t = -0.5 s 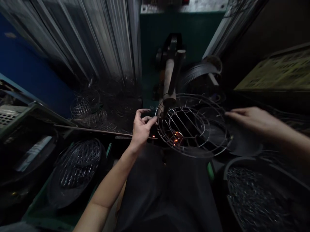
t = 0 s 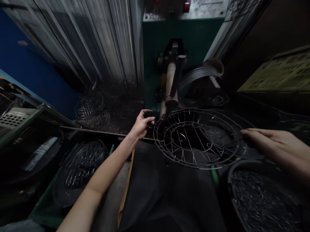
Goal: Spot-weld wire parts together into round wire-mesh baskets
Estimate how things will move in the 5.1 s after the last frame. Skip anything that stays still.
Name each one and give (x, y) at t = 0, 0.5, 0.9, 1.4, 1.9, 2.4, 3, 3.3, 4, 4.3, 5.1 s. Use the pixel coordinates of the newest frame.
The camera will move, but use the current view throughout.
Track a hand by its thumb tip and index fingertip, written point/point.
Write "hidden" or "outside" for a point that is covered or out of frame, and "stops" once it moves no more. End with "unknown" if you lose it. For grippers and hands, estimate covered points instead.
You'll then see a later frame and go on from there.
round wire basket: (199, 138) (178, 168) (144, 132) (155, 110) (158, 107) (149, 114) (149, 121) (149, 121) (149, 121) (149, 121) (136, 135)
left hand: (157, 117)/(151, 111) (146, 137)/(143, 130) (124, 108)/(116, 99) (149, 69)/(158, 59) (146, 85)/(142, 73) (123, 111)/(108, 107) (122, 125)/(109, 122) (121, 124)/(107, 122) (121, 125)/(108, 121) (121, 124)/(106, 119) (132, 121)/(121, 106)

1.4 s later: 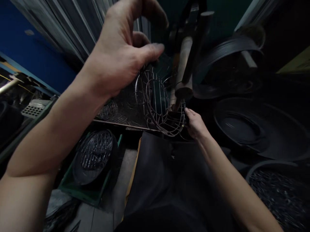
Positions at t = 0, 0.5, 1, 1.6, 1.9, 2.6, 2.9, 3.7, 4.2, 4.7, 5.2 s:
round wire basket: (161, 100) (165, 97) (154, 106) (154, 113) (154, 113) (154, 113) (153, 114) (133, 135) (127, 146) (138, 166) (174, 197)
left hand: (152, 42)/(166, 23) (148, 67)/(141, 48) (122, 103)/(105, 98) (122, 118)/(108, 115) (121, 117)/(106, 115) (121, 118)/(107, 114) (121, 118)/(105, 111) (126, 119)/(111, 97) outside/(157, 185) unknown
right hand: (182, 107)/(182, 113) (191, 96)/(191, 104) (183, 110)/(184, 108) (182, 109)/(189, 112) (182, 110)/(190, 112) (180, 109)/(188, 112) (197, 116)/(203, 111) (124, 128)/(130, 120) (155, 187)/(150, 176) (186, 178)/(180, 160) (171, 181)/(165, 165)

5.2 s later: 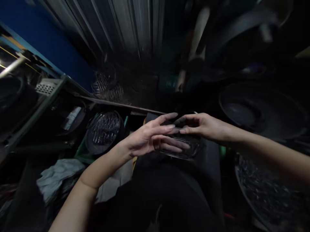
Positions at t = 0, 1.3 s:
round wire basket: (179, 140) (165, 148)
left hand: (173, 127)/(179, 114) (179, 159)/(181, 156)
right hand: (177, 132)/(171, 126) (179, 146)/(178, 149)

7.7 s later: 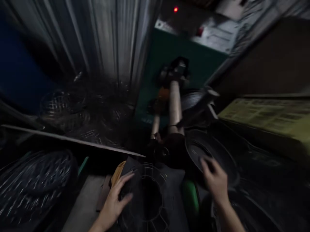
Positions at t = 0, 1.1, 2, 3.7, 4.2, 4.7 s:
circular spoked wire frame: (147, 197) (153, 215) (153, 199) hidden hidden outside
large wire ring: hidden (188, 223) (153, 204) (136, 194) stops
round wire grate with parallel bars: hidden hidden hidden (33, 193) (25, 195) (109, 186)
left hand: (133, 190)/(135, 174) (130, 182)/(140, 171) (125, 190)/(128, 178) (60, 189)/(62, 184) (50, 179)/(52, 173) (111, 222)/(118, 216)

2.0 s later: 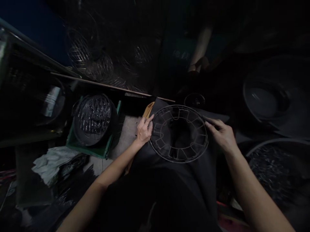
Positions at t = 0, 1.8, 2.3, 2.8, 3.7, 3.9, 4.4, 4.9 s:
circular spoked wire frame: (178, 132) hidden hidden (176, 158) (181, 141) (182, 140) (183, 137) (208, 123)
large wire ring: (178, 134) (162, 126) (162, 126) (162, 126) (179, 138) (179, 136) (179, 134) (197, 111)
round wire grate with parallel bars: hidden (92, 122) (87, 122) (131, 108) (183, 137) (182, 137) (182, 135) (196, 133)
left hand: (152, 123)/(154, 115) (106, 121)/(106, 118) (96, 114)/(95, 110) (139, 135)/(144, 131) (169, 117)/(172, 109) (167, 118)/(171, 110) (165, 117)/(167, 108) (163, 125)/(162, 112)

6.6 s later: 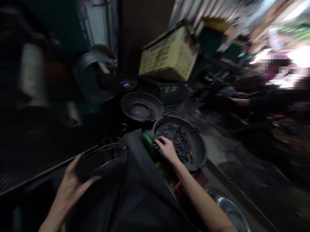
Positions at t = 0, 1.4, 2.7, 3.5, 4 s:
circular spoked wire frame: hidden (77, 149) (73, 135) (74, 146) (96, 160)
large wire ring: hidden (76, 148) (72, 134) (73, 144) (95, 158)
round wire grate with parallel bars: hidden (87, 149) (84, 135) (82, 146) (100, 163)
small bent wire piece: (156, 141) (82, 148) (76, 135) (79, 146) (93, 164)
right hand: (156, 140)/(155, 141) (84, 150)/(87, 149) (77, 138)/(82, 137) (142, 136)/(145, 132) (165, 150)/(167, 152)

